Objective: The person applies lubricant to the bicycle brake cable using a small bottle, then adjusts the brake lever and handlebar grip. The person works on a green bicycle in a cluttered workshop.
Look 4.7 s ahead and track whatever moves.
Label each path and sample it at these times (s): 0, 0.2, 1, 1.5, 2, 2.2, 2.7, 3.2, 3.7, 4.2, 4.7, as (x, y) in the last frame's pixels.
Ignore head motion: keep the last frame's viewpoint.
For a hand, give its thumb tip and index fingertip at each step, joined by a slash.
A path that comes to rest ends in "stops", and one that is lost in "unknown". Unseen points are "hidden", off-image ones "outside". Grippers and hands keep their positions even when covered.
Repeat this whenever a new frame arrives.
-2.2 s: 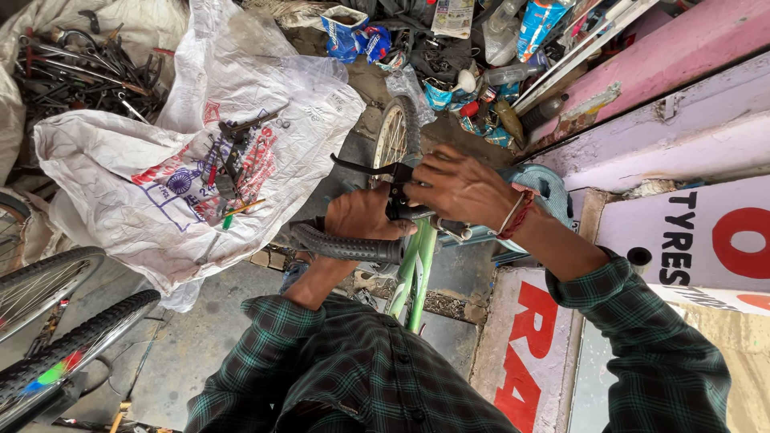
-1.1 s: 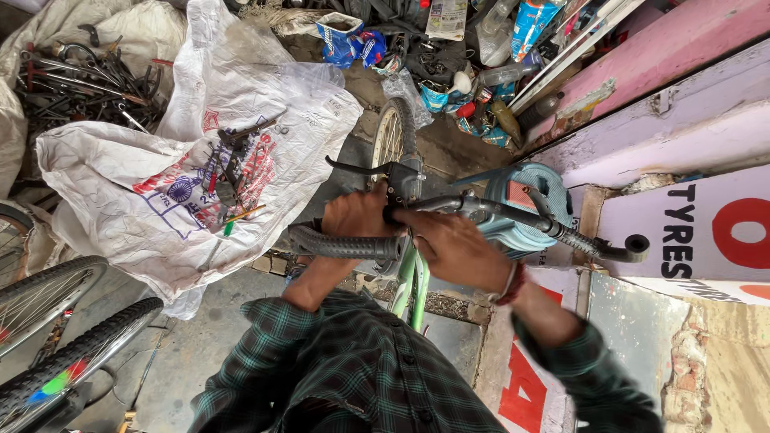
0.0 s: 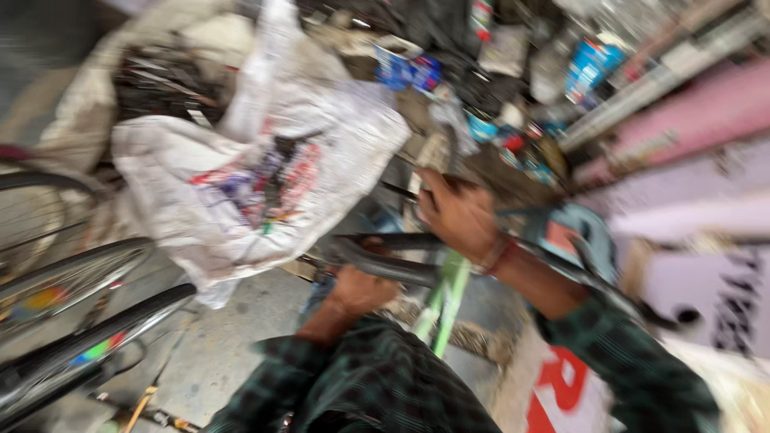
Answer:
green bicycle: (452, 267) (457, 279) (450, 279) (446, 279) (448, 271) (449, 268) (452, 276) (456, 272) (446, 283) (436, 303) (445, 287)
left hand: (399, 271)/(397, 262) (424, 258)/(429, 243) (404, 273)/(404, 268) (376, 260)/(359, 239) (369, 271)/(345, 250) (372, 289)/(336, 256) (377, 272)/(347, 242) (372, 257)/(351, 245) (363, 244)/(346, 237) (356, 243)/(340, 239) (362, 255)/(345, 252)
right hand: (419, 197)/(418, 173) (461, 224)/(438, 192) (465, 264)/(475, 243) (459, 277)/(458, 249) (438, 285)/(443, 275) (433, 285)/(426, 274) (417, 235)/(399, 213) (446, 246)/(439, 217) (438, 245)/(468, 249) (428, 247)/(450, 265) (484, 269)/(486, 261)

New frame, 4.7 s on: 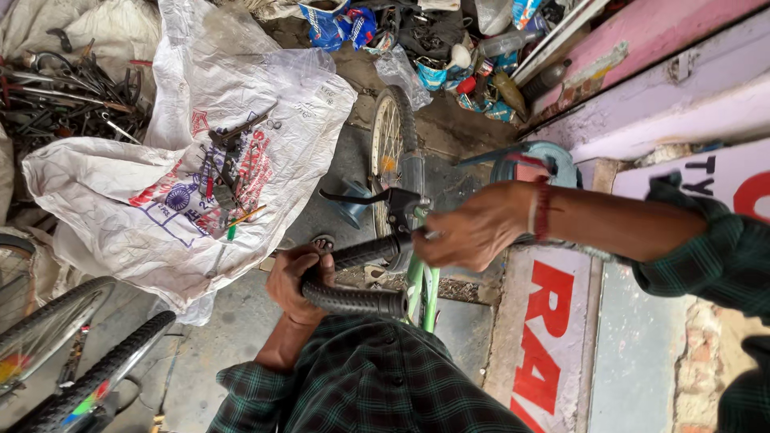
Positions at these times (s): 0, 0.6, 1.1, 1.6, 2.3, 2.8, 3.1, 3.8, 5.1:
green bicycle: (421, 267) (427, 263) (428, 254) (414, 256) (433, 250) (427, 265) (420, 246) (410, 276) (400, 312)
small metal hex key: hidden hidden hidden (286, 222) (334, 212) (372, 193) (455, 279) (425, 327) hidden
left hand: (331, 254)/(312, 255) (338, 265)/(322, 272) (301, 255)/(283, 257) (249, 234)/(232, 239) (318, 267)/(297, 235) (311, 238)/(305, 225) (310, 242)/(303, 230) (310, 289)/(334, 243) (264, 255)/(304, 232)
right hand: (457, 236)/(458, 229) (404, 299)/(413, 265) (350, 258)/(366, 247) (286, 231)/(319, 227) (339, 218)/(353, 216) (381, 178)/(379, 177) (423, 278)/(415, 275) (392, 367)/(387, 343) (386, 291)/(373, 277)

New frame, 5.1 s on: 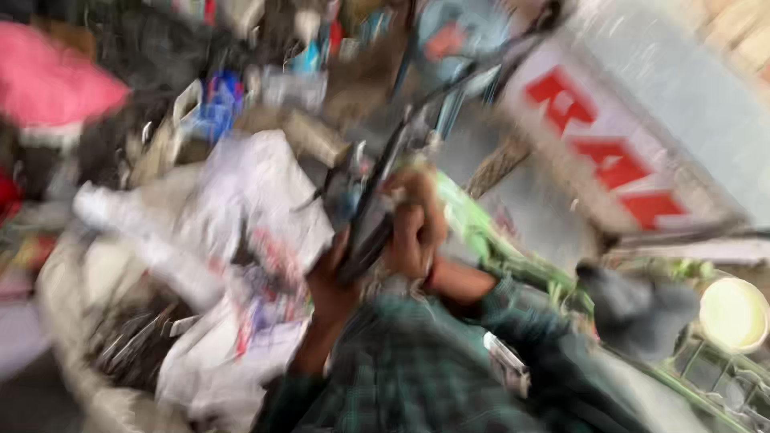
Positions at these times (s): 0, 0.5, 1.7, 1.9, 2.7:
green bicycle: (463, 216) (438, 197) (424, 185) (426, 184) (450, 170)
small metal hex key: hidden hidden (447, 211) (486, 186) (478, 10)
left hand: (345, 282)/(350, 241) (346, 259)/(336, 226) (319, 256)/(307, 226) (303, 257)/(269, 229) (274, 225)/(261, 255)
right hand: (432, 211)/(416, 214) (501, 241)/(478, 231) (454, 214)/(451, 227) (491, 180)/(483, 187) (480, 13)/(493, 27)

